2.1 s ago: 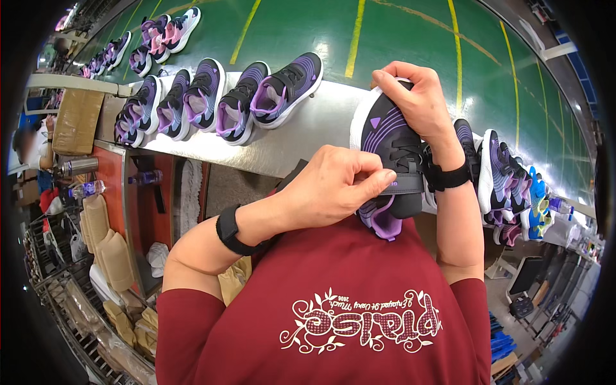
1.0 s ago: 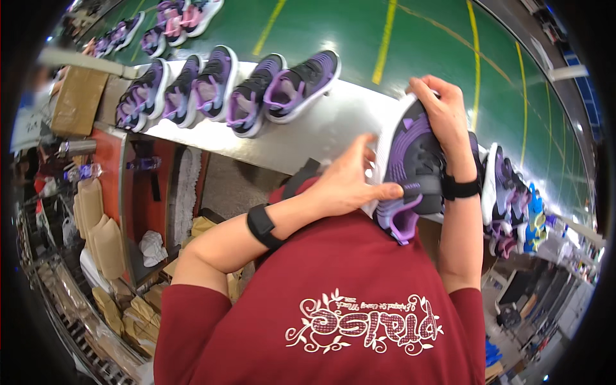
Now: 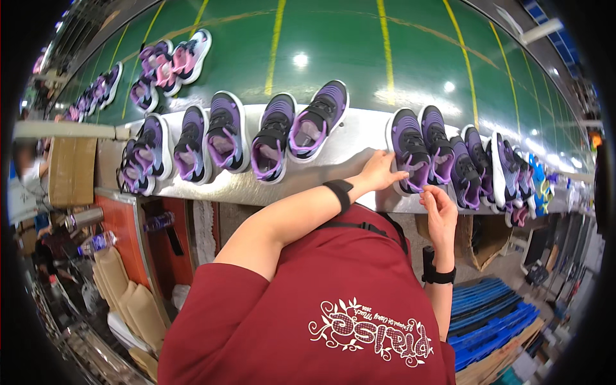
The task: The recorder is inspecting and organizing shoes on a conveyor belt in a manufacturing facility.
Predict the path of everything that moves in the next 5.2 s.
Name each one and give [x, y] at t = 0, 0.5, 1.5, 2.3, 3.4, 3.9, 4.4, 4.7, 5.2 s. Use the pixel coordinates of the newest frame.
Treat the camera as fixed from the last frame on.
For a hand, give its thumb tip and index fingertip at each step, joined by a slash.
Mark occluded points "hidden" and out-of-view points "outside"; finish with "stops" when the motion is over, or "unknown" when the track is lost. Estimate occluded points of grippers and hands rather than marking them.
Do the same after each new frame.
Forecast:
black and purple sneaker: [318, 120] [318, 120] [338, 140] [477, 77] [472, 72] stops
black and purple sneaker: [272, 138] [272, 138] [283, 134] [450, 66] stops
black and purple sneaker: [227, 132] [227, 132] [227, 132] [279, 77] [370, 32] stops
black and purple sneaker: [193, 144] [193, 144] [193, 133] [242, 72] [340, 31] stops
white, navy and pink sneaker: [168, 69] [168, 69] [168, 69] [168, 69] [168, 69] [189, 72] [207, 141] stops
white, navy and pink sneaker: [192, 57] [192, 57] [192, 57] [192, 57] [192, 57] [211, 59] [235, 134] [233, 142] [236, 142]
left hand: [403, 175]/[388, 149] [269, 193]/[261, 171] [207, 187]/[206, 155] [269, 130]/[261, 116] [216, 96]/[209, 73] [225, 83]/[216, 79] [249, 184]/[244, 179] [248, 165]/[248, 154] [246, 166]/[252, 150]
right hand: [427, 193]/[424, 188] [331, 194]/[325, 182] [300, 190]/[309, 173] [448, 96]/[459, 94] [416, 121]/[415, 116] [272, 168]/[272, 161] [265, 160]/[276, 162] [261, 167]/[276, 159] [269, 144]/[267, 162]

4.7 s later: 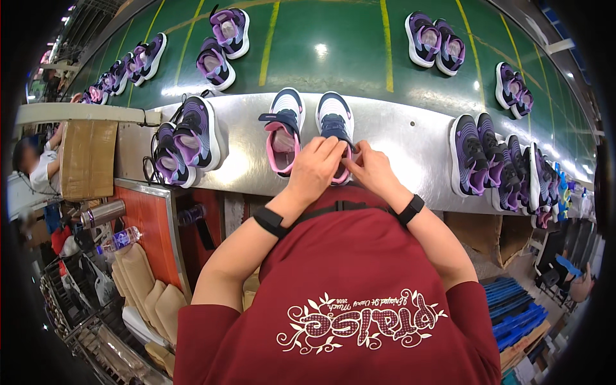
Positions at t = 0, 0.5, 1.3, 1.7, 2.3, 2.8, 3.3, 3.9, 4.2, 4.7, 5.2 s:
white, navy and pink sneaker: [283, 131] [283, 131] [283, 131] [283, 131] [283, 131] [285, 127] [285, 136] [293, 141] [293, 139] [285, 142] [293, 140]
white, navy and pink sneaker: [335, 134] [334, 134] [334, 134] [334, 136] [332, 137] [328, 137] [364, 124] stops
left hand: [341, 159]/[344, 147] [335, 160]/[345, 143] [337, 161]/[348, 148] [335, 162]/[341, 151] [332, 156]/[341, 149] [298, 156]/[294, 138] [272, 142]/[270, 133] [293, 150]/[290, 130] [295, 160]/[298, 151] [269, 160]/[266, 155] [285, 136]/[283, 147]
right hand: [345, 161]/[356, 155] [358, 139]/[352, 157] [342, 109]/[350, 124] [357, 139]/[360, 154] [345, 148]/[352, 166] [339, 161]/[350, 132] [382, 128]/[387, 102] [312, 153]/[308, 130] [318, 153]/[317, 134] [299, 156]/[302, 152] [288, 174]/[301, 176]

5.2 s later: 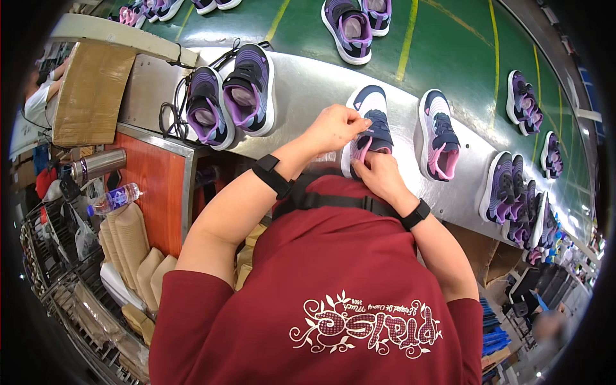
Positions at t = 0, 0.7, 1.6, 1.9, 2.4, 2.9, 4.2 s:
white, navy and pink sneaker: [368, 129] [372, 131] [393, 132] [434, 102] [478, 74] stops
white, navy and pink sneaker: [439, 135] [439, 135] [430, 130] [462, 111] [496, 87] stops
black and purple sneaker: [346, 31] [346, 31] [346, 31] [346, 31] [387, 29] [359, 100] [357, 121]
black and purple sneaker: [376, 13] [376, 13] [376, 13] [376, 13] [376, 13] [452, 59] [440, 153]
left hand: [368, 125]/[358, 134] [368, 142]/[349, 153] [357, 132]/[352, 130] [367, 105]/[364, 90] [386, 75]/[389, 55] [350, 160]/[351, 141] [428, 160]/[440, 149]
right hand: [354, 162]/[363, 167] [357, 164]/[365, 174] [402, 186]/[415, 164] [443, 143]/[457, 134] [440, 61]/[443, 42] [418, 106]/[428, 94] [425, 171]/[431, 157]

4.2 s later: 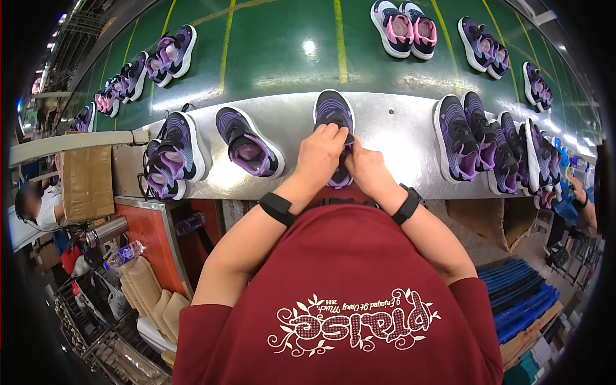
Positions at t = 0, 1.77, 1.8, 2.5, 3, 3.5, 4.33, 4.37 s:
black and purple sneaker: [249, 142] [249, 142] [249, 142] [244, 143] [242, 139] [285, 133] [278, 139] [278, 138]
black and purple sneaker: [334, 136] [328, 135] [328, 135] [358, 120] stops
left hand: [338, 146]/[345, 130] [330, 154]/[341, 145] [329, 154]/[340, 144] [253, 158]/[241, 142] [255, 149]/[255, 140] [254, 140]/[266, 154] [276, 122]/[271, 138] [276, 119]/[271, 134]
right hand: [349, 157]/[354, 141] [346, 148]/[353, 163] [346, 148]/[352, 163] [376, 124]/[375, 100] [273, 174]/[268, 165] [293, 174]/[301, 162] [289, 170]/[300, 163] [288, 170]/[300, 164]

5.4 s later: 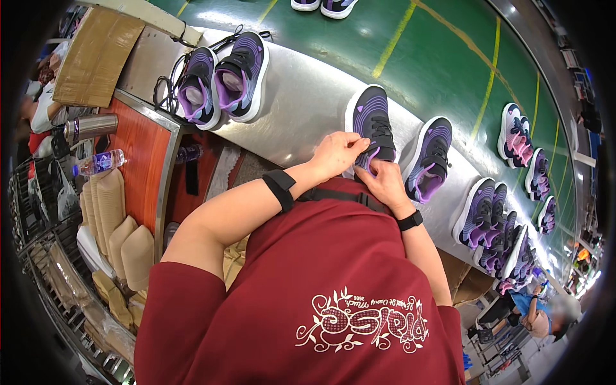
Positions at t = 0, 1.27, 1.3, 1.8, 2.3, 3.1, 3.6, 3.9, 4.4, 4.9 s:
black and purple sneaker: [371, 131] [356, 131] [357, 129] [360, 131] [401, 138] [481, 90] stops
black and purple sneaker: [428, 160] [428, 160] [428, 160] [428, 160] [434, 162] [500, 104] stops
black and purple sneaker: [305, 4] [305, 4] [305, 4] [305, 4] [305, 4] [305, 4] outside [346, 48] [332, 106] [332, 106]
black and purple sneaker: [338, 7] [338, 7] [338, 7] [338, 7] [338, 7] [338, 7] [383, 5] [392, 52] [386, 115] [408, 162]
left hand: [369, 142]/[356, 153] [369, 150]/[374, 144] [370, 149]/[374, 145] [359, 157]/[364, 149] [391, 189]/[411, 176] [449, 124]/[459, 106] [360, 33]/[357, 13] [381, 86]/[367, 67] [374, 164]/[375, 152] [397, 169]/[415, 158]
right hand: [359, 170]/[371, 176] [365, 155]/[381, 136] [363, 153]/[379, 138] [362, 149]/[377, 137] [446, 184]/[456, 181] [437, 190]/[451, 183] [440, 196]/[453, 185] [443, 194]/[455, 185] [442, 185]/[453, 177] [387, 175]/[402, 151]

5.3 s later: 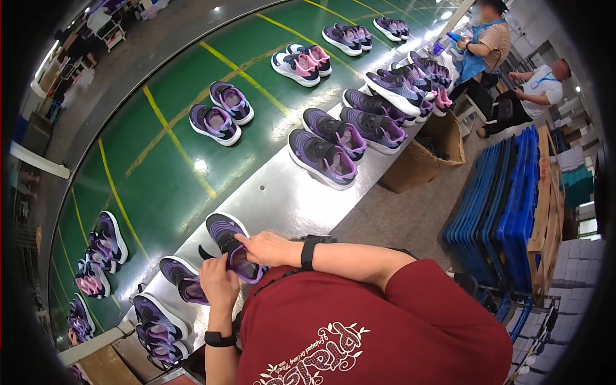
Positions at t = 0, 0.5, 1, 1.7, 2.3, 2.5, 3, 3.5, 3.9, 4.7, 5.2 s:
black and purple sneaker: [186, 279] [186, 279] [186, 279] [186, 279] [186, 279] [186, 279] [204, 274] [201, 273] [206, 268] [251, 259] [250, 254]
black and purple sneaker: [236, 246] [239, 246] [236, 246] [238, 247] [235, 247] [235, 248] [245, 224] [246, 224] [246, 224] hidden hidden
left hand: [228, 271]/[226, 255] [240, 266]/[240, 251] [249, 266]/[244, 252] [247, 266]/[247, 255] [243, 266]/[240, 257] [232, 284]/[221, 278] [236, 291]/[226, 288] [212, 285]/[208, 278] [212, 283]/[195, 276] [258, 308]/[214, 267] [243, 289]/[245, 307]
right hand: [249, 255]/[237, 233] [255, 253]/[245, 238] [252, 234]/[253, 235] [252, 241]/[263, 248] [251, 239]/[264, 248] [251, 232]/[258, 237] [265, 228]/[255, 209] [236, 299]/[233, 294] [239, 290]/[237, 286] [177, 221]/[191, 217] [176, 224]/[190, 216]

